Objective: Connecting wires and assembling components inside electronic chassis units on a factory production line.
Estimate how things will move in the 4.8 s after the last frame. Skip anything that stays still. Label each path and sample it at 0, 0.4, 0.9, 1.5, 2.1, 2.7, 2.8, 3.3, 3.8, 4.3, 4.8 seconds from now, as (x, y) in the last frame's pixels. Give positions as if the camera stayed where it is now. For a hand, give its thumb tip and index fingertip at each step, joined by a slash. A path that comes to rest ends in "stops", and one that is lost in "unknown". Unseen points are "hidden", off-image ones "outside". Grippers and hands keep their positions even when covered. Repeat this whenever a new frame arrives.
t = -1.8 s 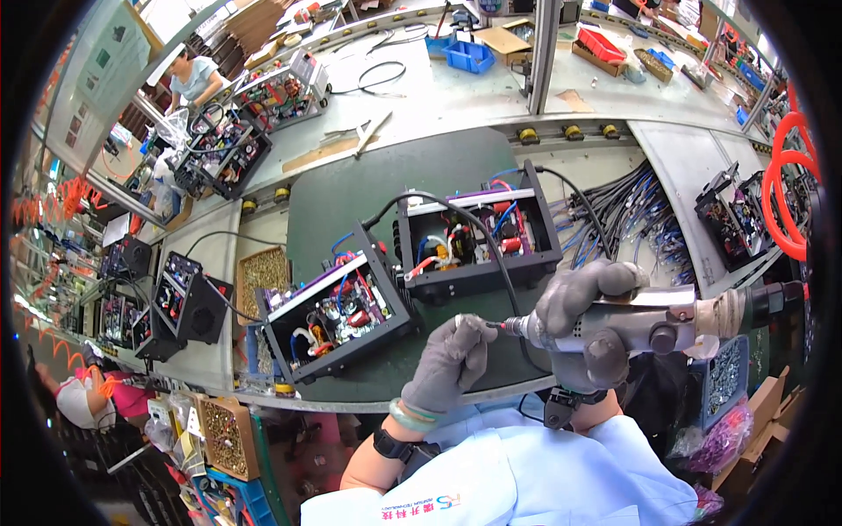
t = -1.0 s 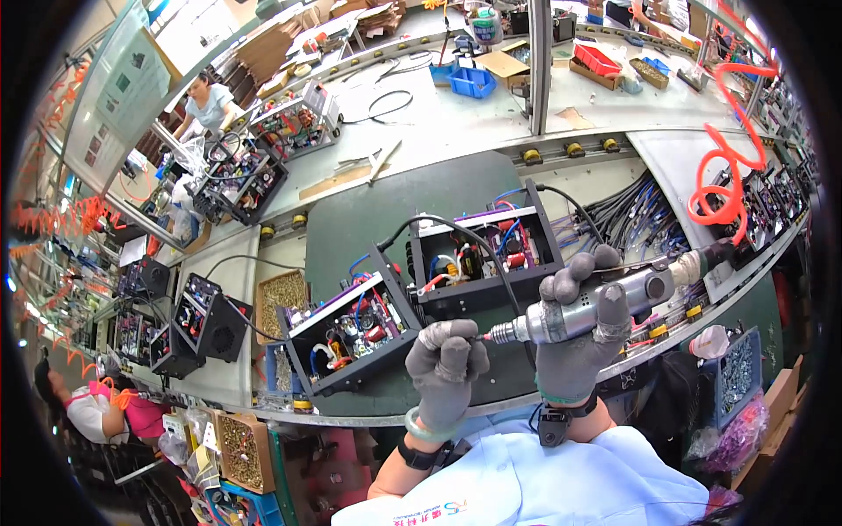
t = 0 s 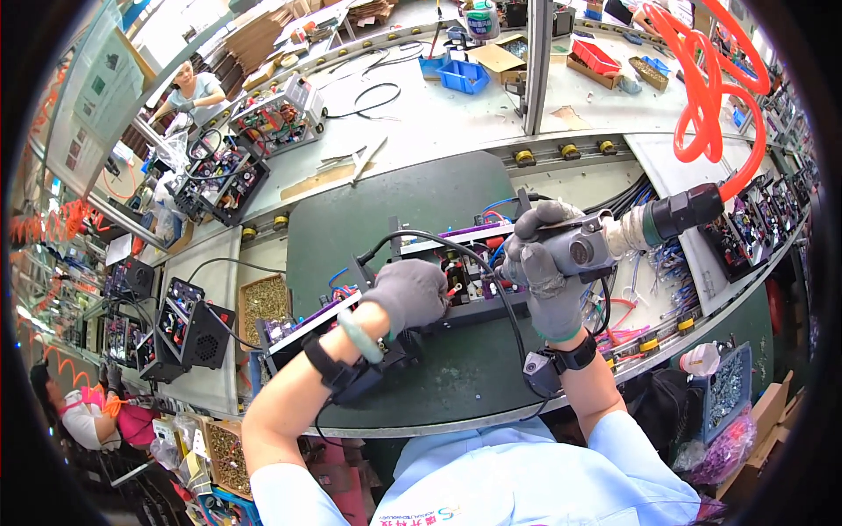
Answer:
silver pneumatic screwdriver with orange hose: (581, 250) (562, 257) (547, 263) (530, 263) (530, 265) (499, 245) (502, 224) (308, 376) (221, 367) (203, 353) (206, 361)
left hand: (436, 300)/(430, 303) (446, 303)/(440, 304) (448, 301)/(444, 302) (443, 299)/(443, 303) (446, 300)/(443, 305) (463, 292)/(460, 284) (452, 278)/(457, 268) (260, 426)/(259, 426) (285, 373)/(286, 372) (252, 373)/(262, 375) (244, 392)/(256, 384)
right hand: (522, 251)/(542, 208) (504, 267)/(518, 224) (491, 273)/(502, 235) (470, 276)/(486, 233) (470, 274)/(485, 239) (446, 278)/(446, 257) (467, 247)/(467, 230) (301, 406)/(274, 320) (222, 410)/(215, 340) (204, 392)/(197, 336) (198, 390)/(186, 325)

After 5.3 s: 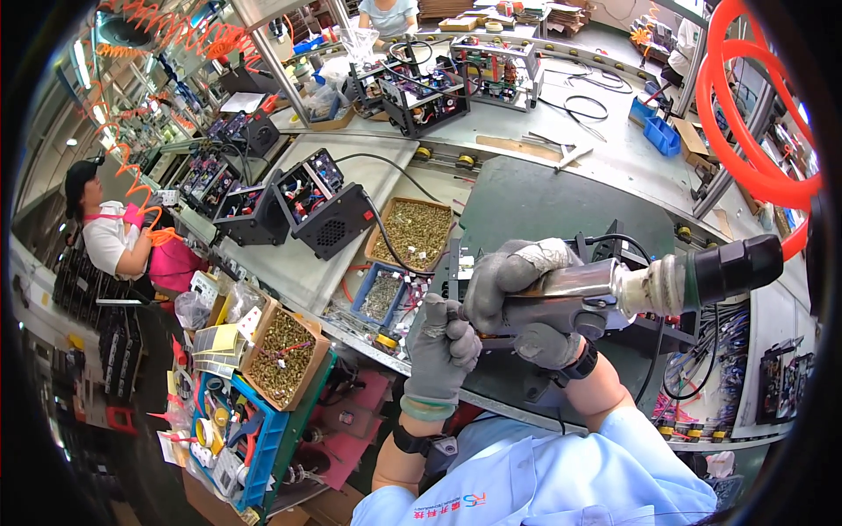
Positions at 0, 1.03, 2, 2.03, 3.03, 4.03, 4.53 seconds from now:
silver pneumatic screwdriver with orange hose: (585, 296) (583, 257) (439, 201) (434, 202) (440, 196) (733, 318) (747, 343)
left hand: (423, 302)/(453, 313) (434, 297)/(450, 300) (470, 307)/(444, 274) (470, 307)/(445, 274) (471, 305)/(443, 273) (386, 305)/(384, 300) (369, 278)/(369, 282)
right hand: (529, 355)/(503, 270) (533, 285)/(522, 213) (411, 228)/(415, 207) (407, 230)/(410, 208) (410, 227)/(418, 208) (706, 344)/(699, 260) (709, 378)/(712, 296)

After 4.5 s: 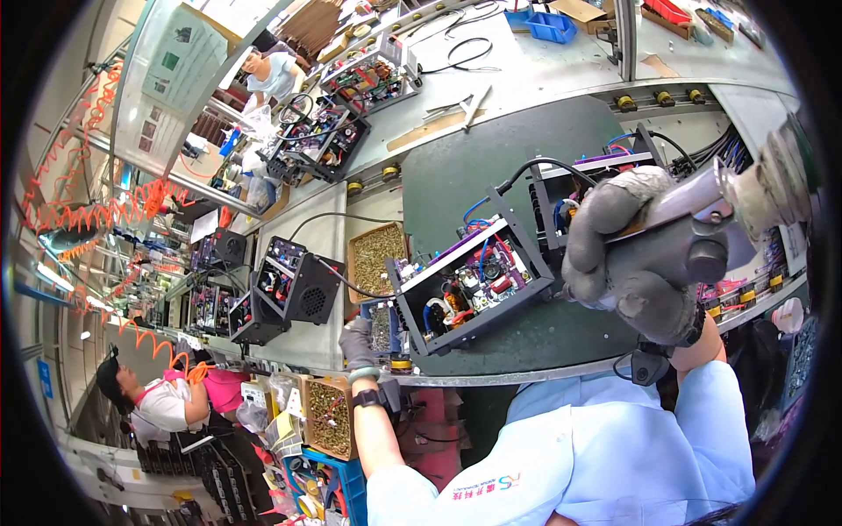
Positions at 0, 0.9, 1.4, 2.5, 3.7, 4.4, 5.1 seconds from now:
silver pneumatic screwdriver with orange hose: (687, 230) (749, 230) (747, 243) (546, 77) (512, 100) (522, 118) (631, 236)
left hand: (364, 319)/(367, 322) (552, 297)/(561, 289) (550, 290)/(566, 283) (552, 208)/(524, 184) (550, 206)/(521, 188) (550, 206)/(524, 182) (556, 289)/(541, 246)
right hand: (631, 315)/(595, 197) (728, 269)/(705, 174) (720, 299)/(700, 197) (510, 104)/(508, 86) (484, 128)/(488, 106) (485, 135)/(489, 116) (645, 252)/(645, 226)

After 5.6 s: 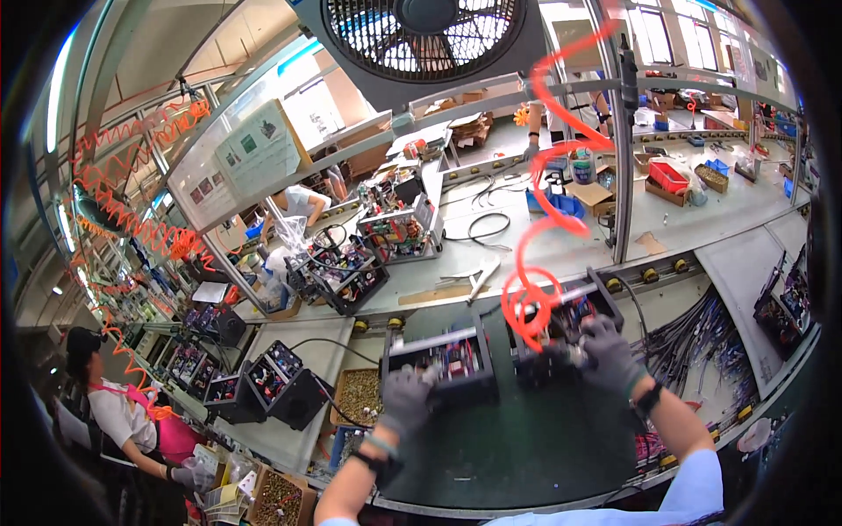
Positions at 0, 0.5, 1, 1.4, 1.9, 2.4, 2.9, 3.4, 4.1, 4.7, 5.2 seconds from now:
silver pneumatic screwdriver with orange hose: (572, 355) (593, 356) (556, 338) (578, 471) (590, 452) (534, 475) (512, 474) (492, 459) (478, 424) (453, 428) (461, 429)
black open electronic chassis: (563, 329) (562, 326) (573, 366) (579, 429) (569, 384) stops
black open electronic chassis: (439, 366) (428, 364) (428, 417) (440, 465) (442, 413) stops
left hand: (438, 401)/(438, 367) (423, 390)/(412, 361) (448, 391)/(430, 377) (478, 493)/(442, 463) (384, 447)/(371, 440) (365, 433)/(362, 424) (401, 394)/(398, 381) (381, 400)/(382, 387) (412, 470)/(421, 459) (392, 476)/(403, 468) (391, 470)/(416, 467)
right hand: (586, 363)/(582, 346) (596, 367)/(599, 353) (568, 358)/(572, 344) (586, 482)/(585, 457) (555, 474)/(567, 436) (511, 489)/(513, 468) (493, 481)/(496, 465) (472, 473)/(473, 463) (446, 456)/(438, 403) (428, 456)/(416, 407) (431, 458)/(420, 411)

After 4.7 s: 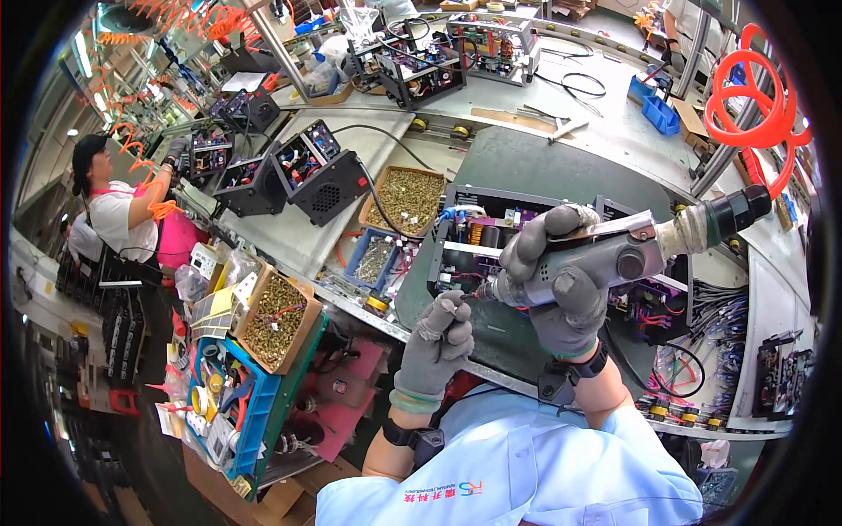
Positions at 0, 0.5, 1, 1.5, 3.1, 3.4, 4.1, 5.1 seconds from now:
silver pneumatic screwdriver with orange hose: (608, 258) (606, 264) (609, 275) (480, 143) (464, 146) (607, 257) (714, 359) (697, 369)
left hand: (440, 304)/(457, 297) (440, 296)/(469, 300) (448, 307)/(475, 311) (448, 258)/(427, 252) (434, 260)/(439, 260) (419, 311)/(424, 300) (587, 326)/(595, 320) (594, 320)/(592, 336)
right hand: (567, 289)/(556, 214) (559, 292)/(552, 222) (565, 321)/(541, 247) (434, 171)/(435, 149) (422, 174)/(425, 148) (551, 285)/(555, 234) (703, 353)/(708, 317) (677, 365)/(694, 326)

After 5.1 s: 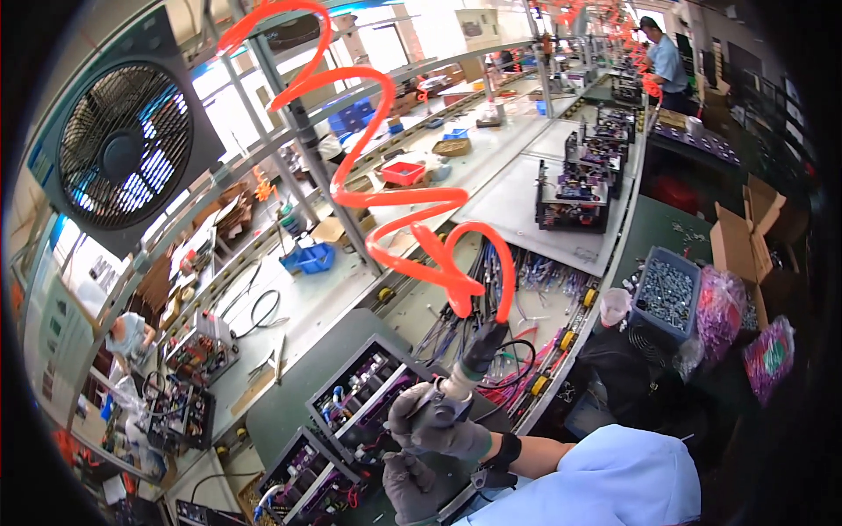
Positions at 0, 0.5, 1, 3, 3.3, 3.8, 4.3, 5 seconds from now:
silver pneumatic screwdriver with orange hose: (445, 408) (445, 401) (406, 377) (328, 331) (536, 309) (576, 351) (589, 362) hidden
black open electronic chassis: (371, 400) (371, 400) (371, 400) (371, 400) (371, 400) (371, 400) (371, 400) (284, 486)
black open electronic chassis: (305, 484) (305, 484) (305, 484) (305, 484) (305, 484) (305, 484) (305, 484) outside
dark green work pallet: (335, 427) (335, 427) (335, 427) (335, 427) (335, 427) (335, 427) (331, 446) (289, 501)
left hand: (391, 457)/(408, 461) (383, 450)/(405, 465) (347, 467)/(387, 450) (353, 434)/(321, 429) (323, 434)/(313, 424) (509, 420)/(506, 397) (500, 410)/(486, 411) (419, 469)/(417, 469)
right hand: (419, 437)/(398, 405) (410, 436)/(395, 401) (369, 420)/(356, 403) (310, 401)/(285, 362) (513, 340)/(506, 310) (555, 363)/(558, 349) (572, 373)/(577, 354) (417, 469)/(393, 432)

